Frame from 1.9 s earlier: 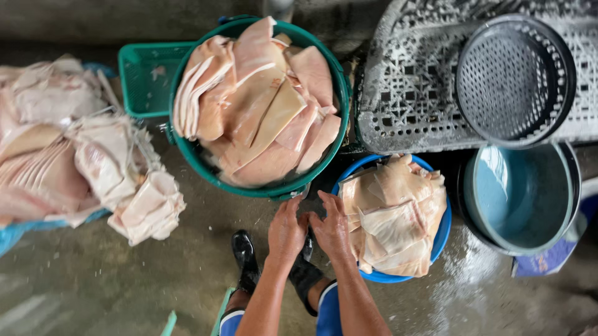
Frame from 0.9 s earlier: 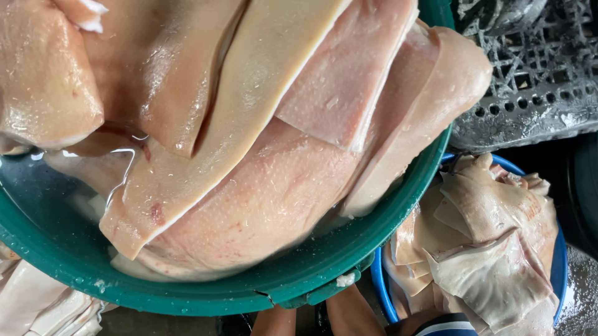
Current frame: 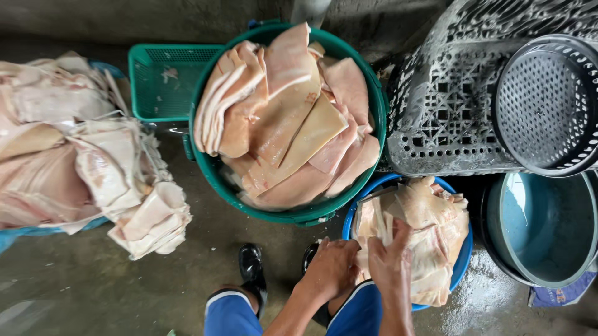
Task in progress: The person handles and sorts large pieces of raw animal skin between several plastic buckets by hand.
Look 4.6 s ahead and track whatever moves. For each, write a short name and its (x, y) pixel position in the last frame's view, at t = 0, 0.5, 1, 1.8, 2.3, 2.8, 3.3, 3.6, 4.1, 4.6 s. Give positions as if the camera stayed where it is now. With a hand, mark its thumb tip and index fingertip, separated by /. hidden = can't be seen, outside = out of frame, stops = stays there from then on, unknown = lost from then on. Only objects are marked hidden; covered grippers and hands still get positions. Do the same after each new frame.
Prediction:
narrow strip of pig skin: (381, 227) (271, 155) (273, 144) (276, 150) (278, 144) (274, 155) (266, 138) (273, 120) (269, 123) (266, 136)
left hand: (355, 265)/(356, 250) (280, 183)/(271, 168) (273, 174)/(265, 157) (280, 173)/(268, 168) (281, 178)/(272, 168) (272, 177)/(265, 171) (258, 162)/(252, 162) (257, 164)/(253, 154) (267, 166)/(261, 151) (260, 171)/(259, 157)
right hand: (377, 238)/(393, 219) (295, 174)/(309, 156) (280, 180)/(281, 163) (259, 250)/(259, 248) (268, 257)/(267, 255) (274, 271)/(273, 269) (267, 167)/(265, 145) (272, 151)/(276, 138) (271, 147)/(279, 131) (272, 161)/(278, 150)

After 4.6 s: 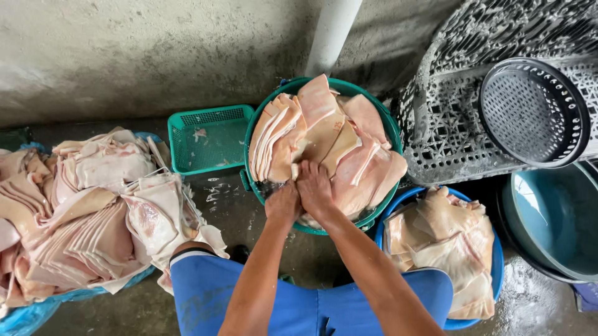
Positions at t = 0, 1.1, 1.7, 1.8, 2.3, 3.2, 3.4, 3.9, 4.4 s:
narrow strip of pig skin: (297, 163) (319, 148) (320, 149) (321, 138) (320, 151) (314, 155) (308, 169) (308, 179) (299, 179)
left hand: (296, 193)/(293, 182) (314, 213)/(309, 198) (309, 208)/(304, 186) (309, 207)/(302, 186) (302, 192)/(298, 176) (307, 193)/(296, 172) (303, 194)/(293, 187) (300, 190)/(297, 177) (295, 186)/(292, 177)
right hand: (304, 184)/(308, 174) (301, 153)/(304, 153) (297, 152)/(305, 152) (313, 147)/(326, 142) (315, 180)/(326, 155) (314, 187)/(309, 166) (304, 179)/(302, 177) (314, 195)/(316, 183) (303, 186)/(298, 172)

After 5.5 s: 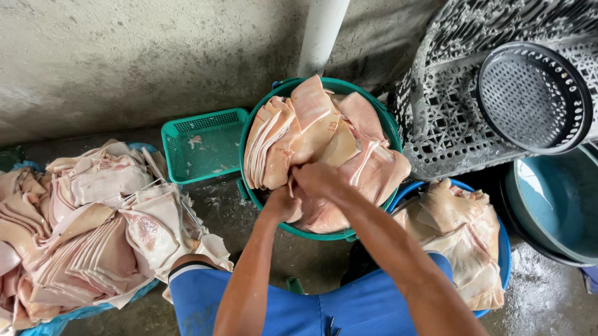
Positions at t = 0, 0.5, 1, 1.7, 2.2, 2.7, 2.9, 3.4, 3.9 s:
narrow strip of pig skin: (292, 189) (329, 187) (342, 168) (338, 139) (373, 146) (470, 209) (459, 239) (416, 270) (413, 258)
left hand: (299, 200)/(298, 180) (301, 208)/(305, 194) (299, 173)/(304, 163) (292, 156)/(304, 114) (320, 140)/(328, 130) (440, 183)/(437, 182) (432, 213)/(431, 213) (403, 252)/(400, 246) (419, 232)/(417, 232)
right hand: (306, 186)/(302, 177) (367, 193)/(362, 182) (371, 179)/(375, 170) (370, 148)/(383, 136) (400, 161)/(414, 152) (490, 232)/(498, 231) (476, 263)/(480, 265) (423, 292)/(425, 294) (426, 282)/(432, 281)

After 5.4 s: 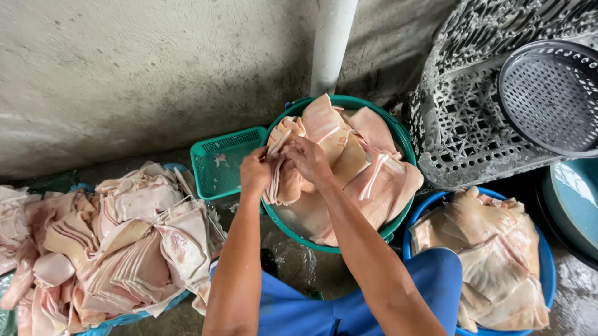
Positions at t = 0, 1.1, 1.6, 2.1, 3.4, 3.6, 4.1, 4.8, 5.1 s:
pig skin piece with red numbers and pink underside: (273, 154) (266, 135) (319, 140) (339, 151) (308, 143) (307, 150) (307, 154) (297, 156) (326, 162)
large pig skin slab with red stamp: (285, 159) (270, 138) (290, 131) (290, 131) (302, 106) (301, 111) (305, 114) (315, 101) (317, 102)
left hand: (275, 151)/(268, 147) (264, 142)/(259, 143) (311, 120)/(315, 120) (346, 138)/(337, 138) (309, 132)/(308, 124) (307, 135)/(310, 126) (311, 138)/(315, 127) (291, 154)/(302, 128) (311, 146)/(316, 128)
right hand: (287, 147)/(288, 140) (283, 125)/(294, 123) (347, 115)/(346, 117) (349, 159)/(348, 135) (315, 159)/(320, 131) (313, 157)/(321, 128) (310, 161)/(321, 134) (308, 146)/(337, 105) (319, 132)/(344, 105)

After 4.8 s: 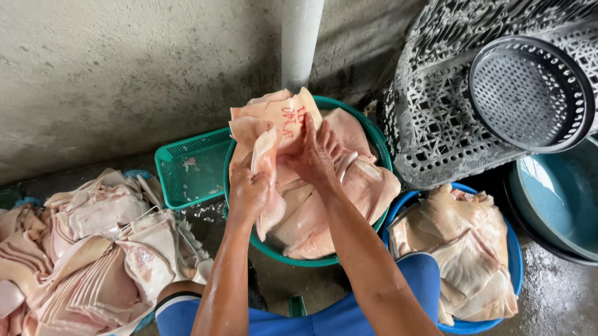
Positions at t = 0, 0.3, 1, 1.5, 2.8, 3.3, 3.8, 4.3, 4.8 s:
pig skin piece with red numbers and pink underside: (267, 177) (299, 182) (283, 208) (280, 187) (288, 187) (283, 191) (278, 195) (271, 192) (276, 190)
large pig skin slab with red stamp: (278, 121) (285, 117) (293, 127) stops
left hand: (260, 175)/(270, 146) (281, 166)/(286, 146) (274, 198)/(243, 184) (261, 191)/(260, 183) (274, 197)/(272, 202) (287, 212)/(281, 199) (265, 203)/(261, 198) (255, 200)/(266, 194) (259, 201)/(271, 199)
right hand: (282, 159)/(309, 114) (293, 142)/(317, 112) (292, 203)/(292, 179) (266, 197)/(265, 170) (281, 220)/(278, 199) (298, 228)/(289, 209) (291, 226)/(281, 202) (266, 205)/(262, 182) (263, 199)/(261, 166)

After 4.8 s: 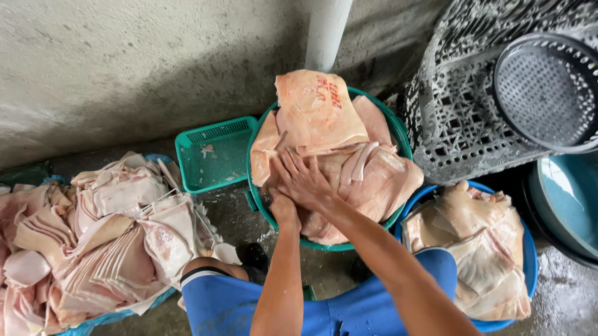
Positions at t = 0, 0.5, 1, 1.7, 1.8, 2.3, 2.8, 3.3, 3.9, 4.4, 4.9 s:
pig skin piece with red numbers and pink underside: (292, 177) (290, 151) (297, 183) (304, 183) (301, 187) (296, 183) (304, 181) (308, 179) (393, 166) (385, 171) (396, 164)
left hand: (274, 188)/(285, 187) (281, 178)/(293, 162) (291, 192)/(294, 196) (284, 194)/(292, 192) (279, 195)/(288, 193) (283, 190)/(273, 184) (276, 187)/(275, 179) (286, 189)/(287, 183) (307, 140)/(294, 131) (308, 130)/(284, 125) (308, 136)/(308, 132)
right hand: (280, 185)/(280, 152) (327, 166)/(322, 156) (304, 194)/(291, 173) (297, 189)/(286, 166) (301, 181)/(301, 152) (291, 182)/(293, 154) (291, 195)/(284, 167) (295, 225)/(288, 188) (412, 168)/(411, 159) (402, 171)/(436, 159) (323, 163)/(348, 121)

